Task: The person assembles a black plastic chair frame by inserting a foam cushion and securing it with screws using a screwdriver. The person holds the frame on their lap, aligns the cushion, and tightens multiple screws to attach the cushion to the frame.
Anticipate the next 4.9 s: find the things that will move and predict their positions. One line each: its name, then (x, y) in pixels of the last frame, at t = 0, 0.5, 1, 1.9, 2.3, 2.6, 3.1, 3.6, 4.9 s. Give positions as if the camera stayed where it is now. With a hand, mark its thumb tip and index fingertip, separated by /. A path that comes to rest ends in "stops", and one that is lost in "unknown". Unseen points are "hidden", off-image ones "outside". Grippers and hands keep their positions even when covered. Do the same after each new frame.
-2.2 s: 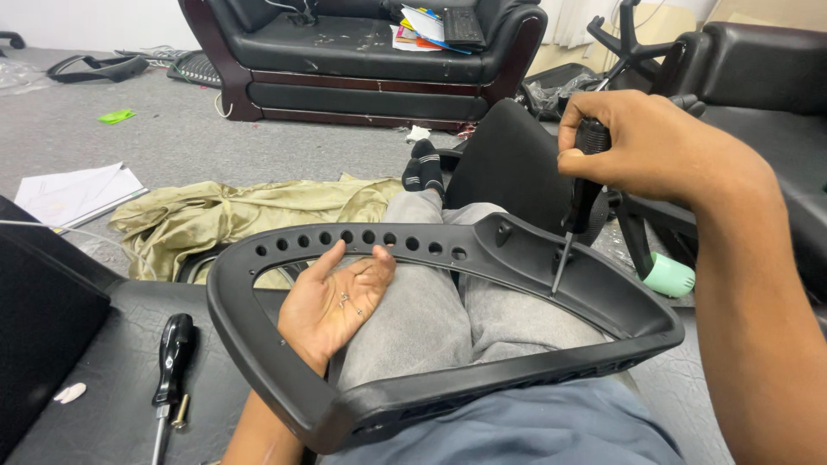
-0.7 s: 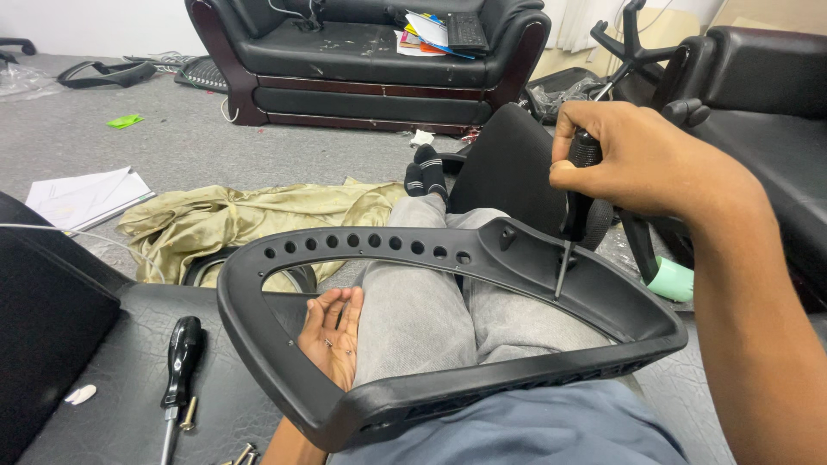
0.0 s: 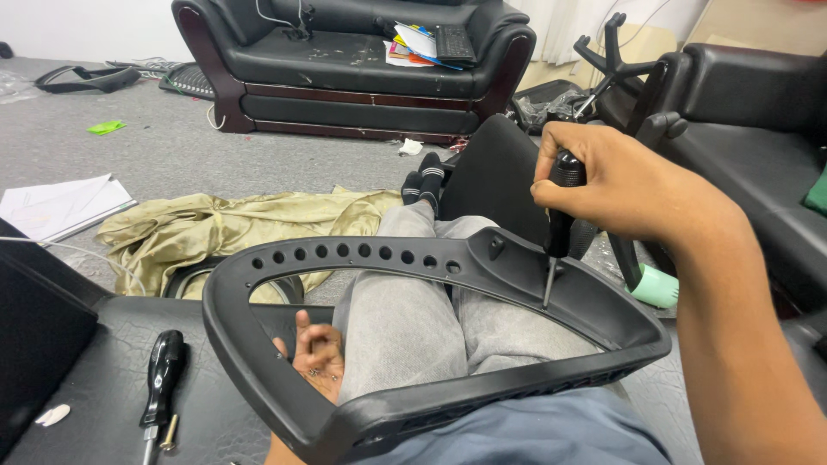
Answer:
black-handled screwdriver: (560, 225) (562, 224) (559, 229) (549, 239) (550, 241) (596, 226) (606, 229) (606, 218) (606, 214)
handful of small screws: (323, 375) (308, 375) (309, 372) (310, 367) (306, 363) (297, 361) (301, 371) hidden hidden
left hand: (280, 335)/(305, 313) (279, 344)/(287, 336) (308, 345)/(324, 339) (278, 332)/(286, 306) (279, 320)/(282, 326) (270, 322)/(287, 299) (284, 339)/(300, 305) (127, 353)/(137, 362) (628, 244)/(597, 253)
right hand: (533, 193)/(554, 188) (532, 183)/(559, 186) (531, 194)/(554, 196) (522, 207)/(543, 208) (515, 205)/(544, 210) (578, 173)/(602, 185) (597, 212)/(619, 210) (598, 208)/(619, 190) (608, 170)/(630, 184)

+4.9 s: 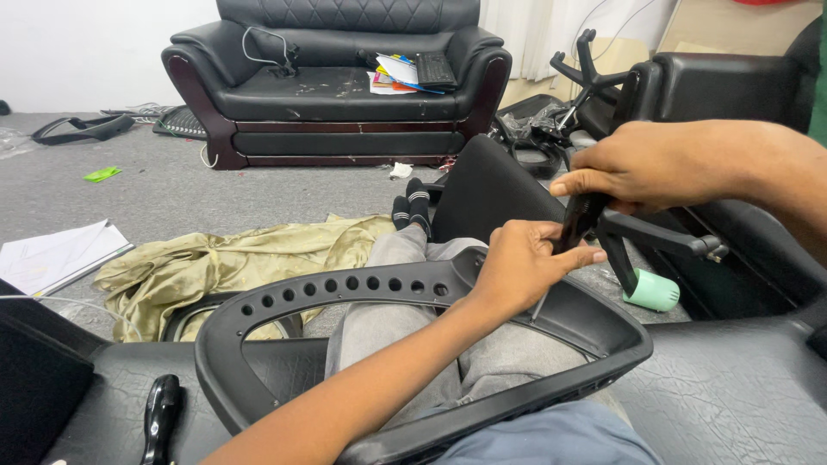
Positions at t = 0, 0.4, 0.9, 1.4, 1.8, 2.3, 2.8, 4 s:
left hand: (599, 257)/(573, 267) (599, 251)/(565, 261) (601, 258)/(565, 267) (587, 244)/(566, 235) (591, 254)/(557, 237) (585, 256)/(573, 242) (582, 250)/(558, 244) (578, 258)/(564, 252)
right hand: (573, 185)/(597, 197) (561, 221)/(548, 222) (597, 239)/(567, 225) (597, 234)/(571, 225) (576, 192)/(596, 190) (559, 191)/(591, 192) (576, 241)/(552, 215) (585, 245)/(575, 253)

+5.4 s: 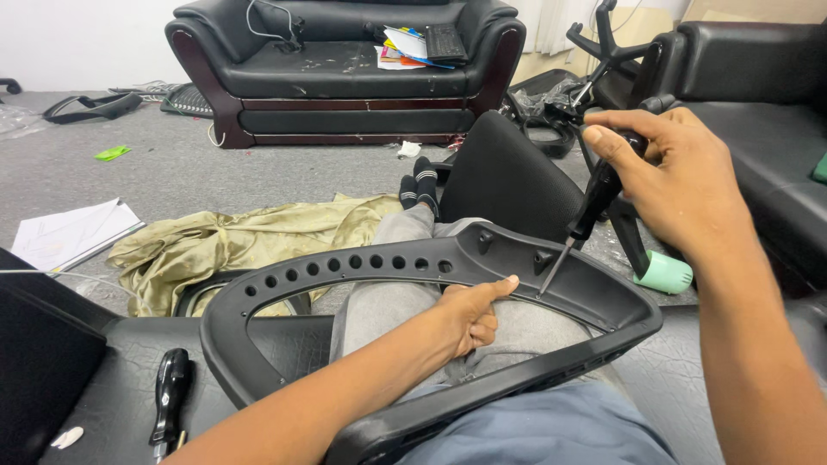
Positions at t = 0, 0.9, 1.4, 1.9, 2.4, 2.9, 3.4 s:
black-handled screwdriver: (593, 205) (593, 206) (592, 205) (574, 204) (581, 203) (623, 196) (625, 200)
left hand: (513, 279)/(483, 298) (529, 286)/(536, 307) (528, 289)/(531, 307) (527, 287)/(529, 307) (525, 287)/(529, 307) (531, 290)/(519, 277) (547, 294)/(534, 282)
right hand: (594, 134)/(598, 118) (617, 131)/(608, 118) (613, 124)/(604, 108) (575, 129)/(570, 130) (576, 143)/(593, 120) (671, 137)/(694, 109) (683, 136)/(697, 116)

